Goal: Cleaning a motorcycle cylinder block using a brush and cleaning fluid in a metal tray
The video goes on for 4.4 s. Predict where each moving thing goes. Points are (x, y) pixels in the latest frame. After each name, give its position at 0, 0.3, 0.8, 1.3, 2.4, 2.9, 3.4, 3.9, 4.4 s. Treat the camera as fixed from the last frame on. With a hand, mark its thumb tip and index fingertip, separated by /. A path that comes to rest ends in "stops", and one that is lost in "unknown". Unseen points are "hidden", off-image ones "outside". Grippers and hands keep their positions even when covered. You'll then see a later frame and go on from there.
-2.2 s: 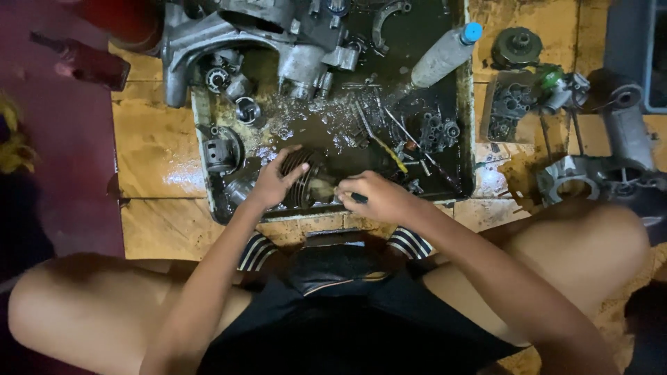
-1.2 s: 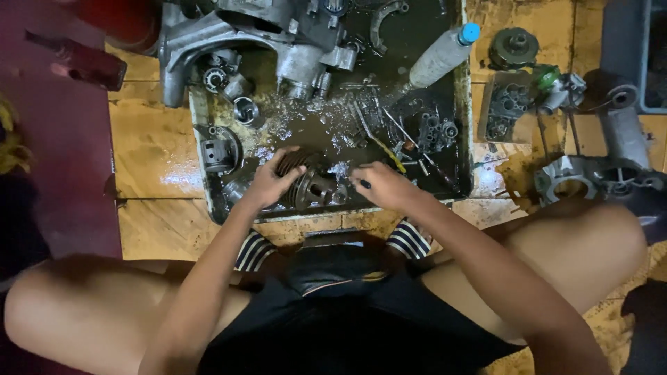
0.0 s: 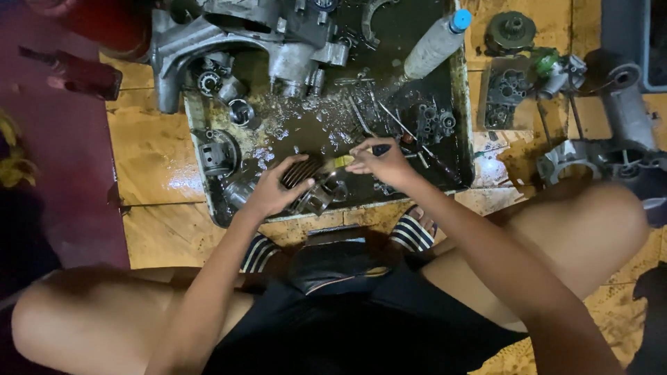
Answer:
yellow paintbrush with black handle: (351, 159) (351, 158) (347, 153) (337, 184) (355, 158) (343, 171) (360, 155) (354, 160) (354, 161)
left hand: (311, 182)/(308, 158) (316, 179)/(311, 158) (307, 163)/(311, 153) (312, 160)/(314, 148) (311, 161)/(301, 165) (306, 162)/(304, 164) (297, 163)/(298, 165) (302, 166)/(301, 169) (304, 169)/(302, 172)
right hand: (357, 153)/(352, 153) (354, 150)/(349, 151) (353, 149)/(347, 150) (338, 181)/(336, 189) (356, 160)/(353, 157) (346, 168)/(341, 169) (366, 149)/(361, 151) (359, 157)/(356, 156) (357, 154)/(355, 156)

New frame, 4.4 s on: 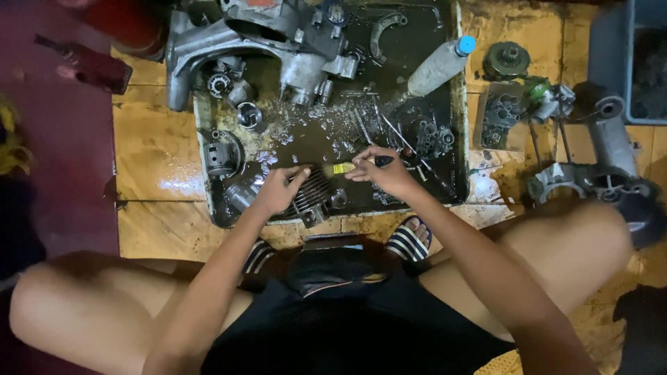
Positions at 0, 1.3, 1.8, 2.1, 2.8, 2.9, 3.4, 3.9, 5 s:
dark finned cylinder block: (314, 194) (317, 194) (321, 196) (321, 194) (322, 192) (321, 192) (323, 191) (313, 196) (323, 171)
left hand: (306, 172)/(302, 175) (320, 166)/(309, 171) (325, 170)/(315, 170) (311, 168)/(310, 180) (305, 163)/(306, 194) (304, 167)/(306, 196) (310, 166)/(312, 178) (299, 165)/(301, 200) (312, 153)/(305, 162)
right hand: (357, 160)/(354, 162) (344, 177)/(342, 176) (352, 169)/(350, 173) (347, 165)/(343, 168) (355, 167)/(352, 166) (363, 159)/(361, 159) (356, 169)/(353, 169) (353, 169)/(350, 175) (354, 184)/(355, 188)

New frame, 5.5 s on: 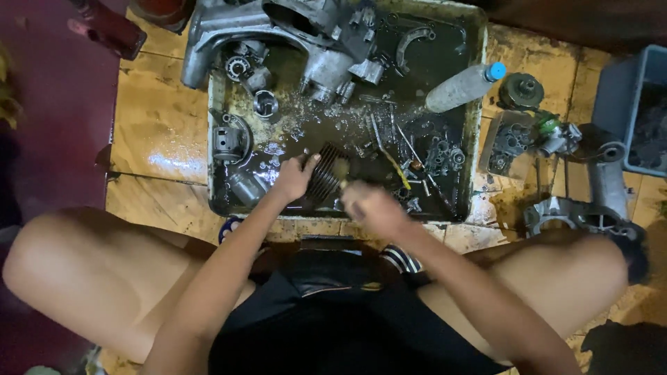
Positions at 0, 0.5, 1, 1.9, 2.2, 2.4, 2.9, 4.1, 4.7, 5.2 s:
yellow paintbrush with black handle: (346, 185) (333, 211) (330, 215) (337, 214) (351, 202) (350, 200) (367, 180) (338, 205) (362, 175) (344, 196)
right hand: (351, 205)/(354, 209) (341, 224)/(341, 224) (332, 226)/(331, 225) (343, 228)/(339, 223) (360, 216)/(356, 213) (354, 213)/(360, 213) (370, 188)/(369, 189) (340, 210)/(339, 207) (363, 181)/(362, 183) (346, 198)/(343, 201)

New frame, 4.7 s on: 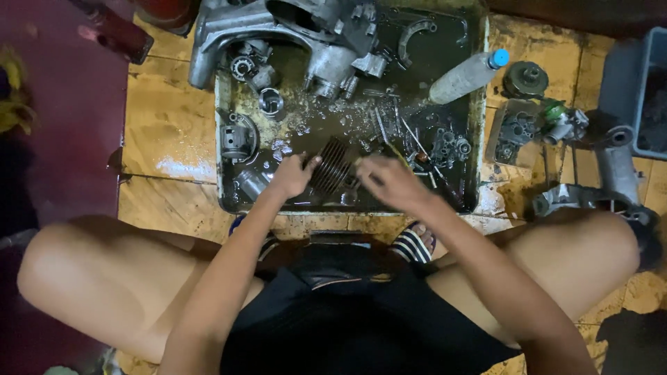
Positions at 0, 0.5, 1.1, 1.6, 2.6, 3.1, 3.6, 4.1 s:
yellow paintbrush with black handle: (362, 170) (344, 191) (338, 200) (345, 190) (338, 195) (338, 179) (334, 195) (335, 195)
right hand: (362, 176)/(362, 178) (346, 193)/(343, 196) (338, 209)/(332, 207) (345, 196)/(340, 193) (338, 200)/(339, 204) (344, 197)/(342, 198) (344, 219)/(339, 210) (334, 201)/(332, 200)

